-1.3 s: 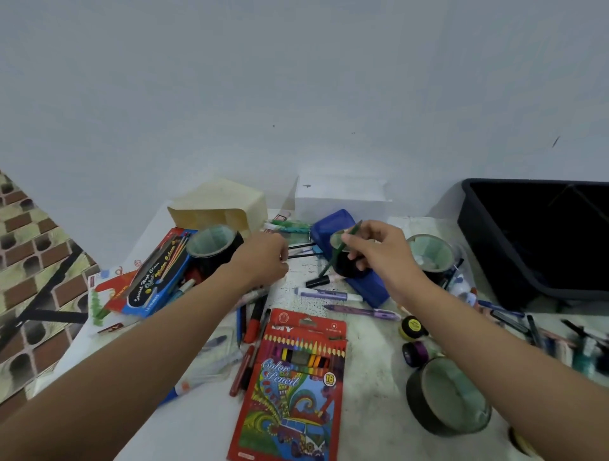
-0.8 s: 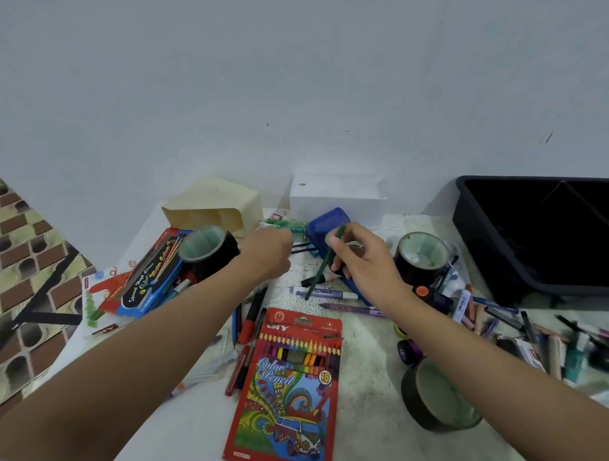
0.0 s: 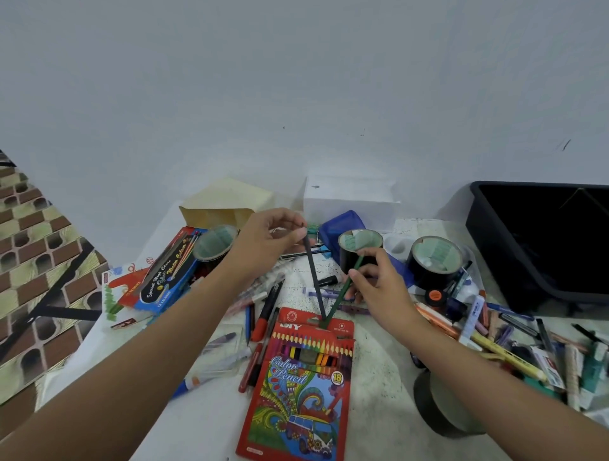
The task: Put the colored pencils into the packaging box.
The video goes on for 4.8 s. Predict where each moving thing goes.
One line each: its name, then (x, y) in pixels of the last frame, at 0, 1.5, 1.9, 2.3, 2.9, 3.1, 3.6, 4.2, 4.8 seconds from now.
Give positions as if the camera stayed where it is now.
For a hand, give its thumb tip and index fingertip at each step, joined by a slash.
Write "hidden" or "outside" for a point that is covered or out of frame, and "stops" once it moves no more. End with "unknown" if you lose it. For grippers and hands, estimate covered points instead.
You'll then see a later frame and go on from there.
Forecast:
blue colored pencil: (247, 323) (247, 323) (247, 323) (247, 323) (247, 323) (247, 323) (244, 322) (260, 321) (271, 320)
brown colored pencil: (252, 318) (252, 318) (252, 318) (252, 318) (252, 318) (252, 318) (252, 318) (266, 312) (279, 305)
red colored pencil box: (300, 385) (294, 408) (296, 412) (324, 401) (327, 403) stops
black marker with red cap: (265, 314) (265, 314) (265, 314) (265, 314) (265, 314) (265, 314) (277, 293) (301, 284) (301, 284)
left hand: (301, 234)/(304, 231) (303, 364)/(300, 338) (312, 361)/(311, 335) (325, 348)/(319, 326) (271, 319)/(272, 316) (241, 328)/(243, 319) (250, 330)/(243, 324) (269, 326)/(251, 321) (261, 321)/(271, 308)
right hand: (352, 269)/(357, 255) (299, 369)/(299, 331) (306, 369)/(307, 334) (323, 353)/(319, 315) (315, 326)/(311, 320) (283, 325)/(265, 316) (274, 317)/(264, 308) (271, 324)/(268, 317) (287, 317)/(285, 320)

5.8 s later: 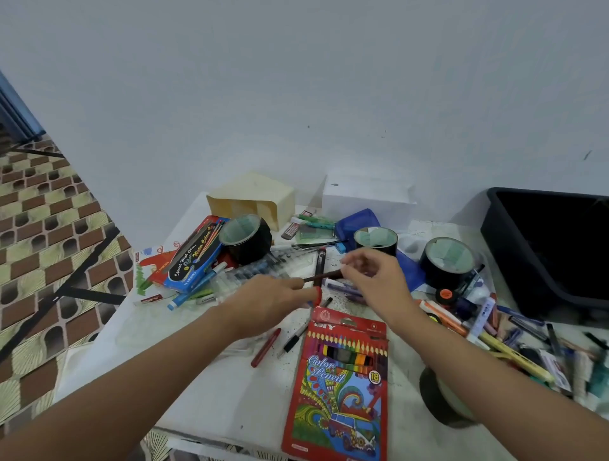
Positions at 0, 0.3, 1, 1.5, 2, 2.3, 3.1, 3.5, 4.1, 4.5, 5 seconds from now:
blue colored pencil: (307, 306) (318, 298) (344, 279) (347, 307) hidden hidden hidden hidden hidden hidden hidden
brown colored pencil: (325, 276) (349, 275) (373, 292) (360, 311) hidden hidden hidden hidden hidden hidden hidden
red colored pencil box: (338, 383) (338, 383) (338, 383) (338, 383) (339, 385) (338, 386) (337, 375) (338, 375) (345, 348) stops
left hand: (305, 303)/(319, 297) (323, 263)/(323, 260) (327, 236)/(328, 239) (351, 282)/(343, 285) (343, 319)/(340, 309) (342, 338)/(345, 322) (331, 334)/(347, 307) (342, 326)/(348, 304) (378, 313)/(376, 313) (530, 319)/(524, 326) outside
right hand: (343, 270)/(341, 266) (380, 236)/(376, 233) (395, 248)/(393, 248) (359, 287)/(365, 287) (341, 319)/(351, 310) (345, 352)/(343, 319) (359, 337)/(345, 308) (353, 333)/(347, 306) (388, 294)/(392, 302) outside outside

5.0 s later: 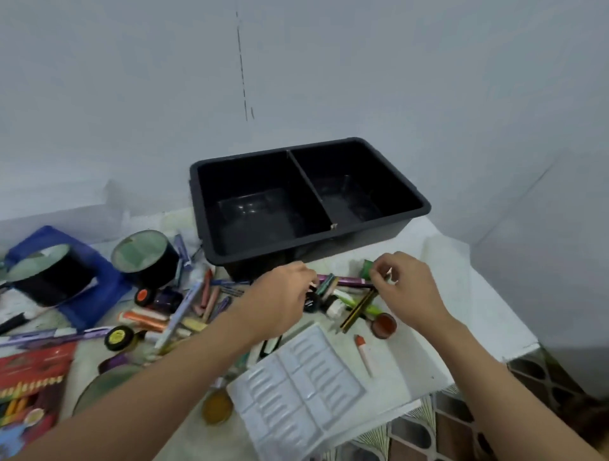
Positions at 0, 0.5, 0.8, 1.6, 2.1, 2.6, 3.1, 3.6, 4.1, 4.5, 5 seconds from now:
black colored pencil: hidden hidden hidden (309, 285) (287, 287) (244, 288) (103, 272) outside (5, 301) (30, 318) (31, 331)
dark maroon colored pencil: (352, 285) (366, 284) (364, 281) (358, 280) (341, 268) (317, 266) (206, 295) (38, 315) (0, 313) (17, 318) (14, 331)
left hand: (303, 285)/(316, 283) (301, 277)/(306, 277) (302, 277)/(314, 269) (292, 274)/(310, 264) (264, 279)/(264, 280) (211, 305)/(220, 305) (84, 331)/(96, 332) outside outside outside (3, 378)/(12, 317)
right hand: (373, 272)/(372, 277) (378, 287)/(367, 277) (373, 282)/(363, 276) (363, 284)/(360, 281) (356, 272)/(352, 272) (328, 270)/(318, 266) (220, 305)/(212, 303) (49, 309)/(35, 290) (16, 286)/(28, 289) (24, 291)/(38, 291) (22, 320)/(21, 286)

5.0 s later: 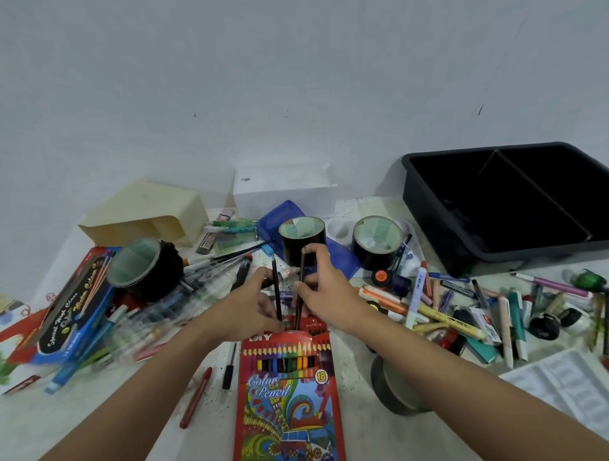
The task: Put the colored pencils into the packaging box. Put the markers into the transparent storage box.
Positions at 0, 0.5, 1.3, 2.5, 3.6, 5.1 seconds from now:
black colored pencil: (277, 290) (276, 302) (272, 304) hidden hidden hidden
dark maroon colored pencil: (301, 290) (295, 302) (298, 313) hidden hidden hidden
red colored pencil box: (289, 397) (289, 397) (289, 406) (287, 414) (300, 408) (298, 405)
clear ribbed plastic marker tray: (167, 314) (167, 314) (167, 314) (167, 314) (167, 314) (181, 320)
left hand: (285, 327)/(279, 277) (289, 316)/(280, 270) (285, 332)/(273, 273) (288, 346)/(290, 341) (284, 344)/(287, 324) (144, 277)/(157, 274)
right hand: (298, 282)/(299, 252) (290, 310)/(289, 268) (292, 326)/(293, 298) (289, 353)/(293, 340) (294, 350)/(295, 334) (223, 298)/(221, 300)

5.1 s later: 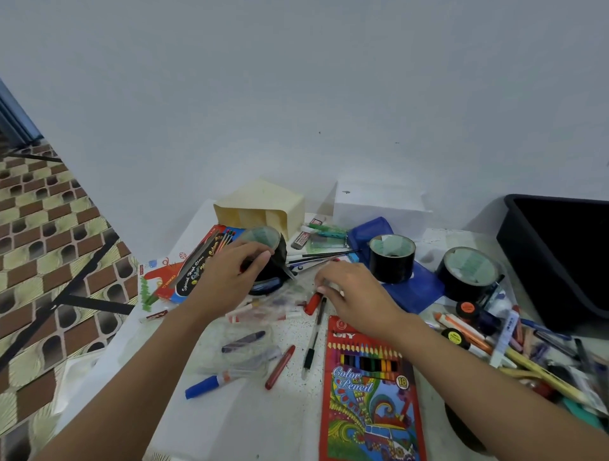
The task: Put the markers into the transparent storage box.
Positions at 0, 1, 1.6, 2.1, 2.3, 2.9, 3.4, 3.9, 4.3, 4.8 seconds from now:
clear ribbed plastic marker tray: (281, 297) (354, 313) (238, 405) (238, 405) (238, 405) (261, 377) (269, 360) (268, 371) (269, 390) (335, 314)
transparent flat storage box: (228, 347) hidden (242, 377) (210, 361) (214, 355) (264, 311) (372, 280) (364, 289) stops
left hand: (267, 253)/(272, 253) (289, 301)/(292, 277) (233, 359)/(241, 356) (205, 359)/(202, 362) (206, 357)/(201, 359) (221, 336)/(224, 340) (255, 329)/(254, 340) (256, 339)/(256, 347) (252, 352)/(255, 365) (271, 347)/(271, 343)
right hand: (320, 287)/(318, 288) (375, 297)/(378, 309) (288, 357)/(277, 348) (249, 383)/(235, 337) (252, 368)/(240, 331) (338, 267)/(324, 281) (398, 299)/(407, 296) (311, 339)/(316, 330) (298, 372)/(295, 362) (361, 307)/(354, 306)

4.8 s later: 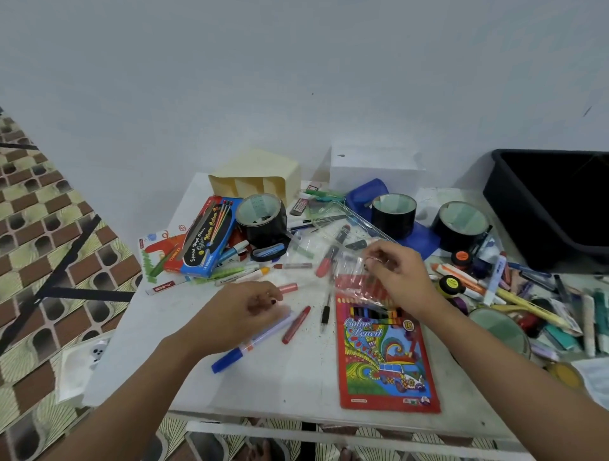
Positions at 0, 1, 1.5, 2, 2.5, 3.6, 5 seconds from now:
clear ribbed plastic marker tray: (343, 271) (302, 269) (263, 323) (257, 331) stops
white pen with blue cap: (251, 344) (255, 312) (257, 296) (257, 296) (257, 296) (257, 296) hidden
short red marker: (296, 325) hidden hidden (285, 304) (281, 298) (285, 300) hidden
white marker with orange tip: (250, 276) (250, 276) (250, 276) (250, 276) (252, 273) (264, 272) (214, 312)
left hand: (288, 304)/(286, 302) (282, 268)/(287, 278) (239, 317)/(254, 307) (242, 309)/(242, 299) (240, 271)/(250, 265) (261, 272)/(271, 261) (232, 317)/(218, 319)
right hand: (367, 262)/(361, 261) (314, 285)/(308, 282) (301, 335)/(298, 300) (296, 318)/(285, 315) (293, 306)/(285, 299) (298, 304)/(293, 296) (238, 297)/(244, 289)

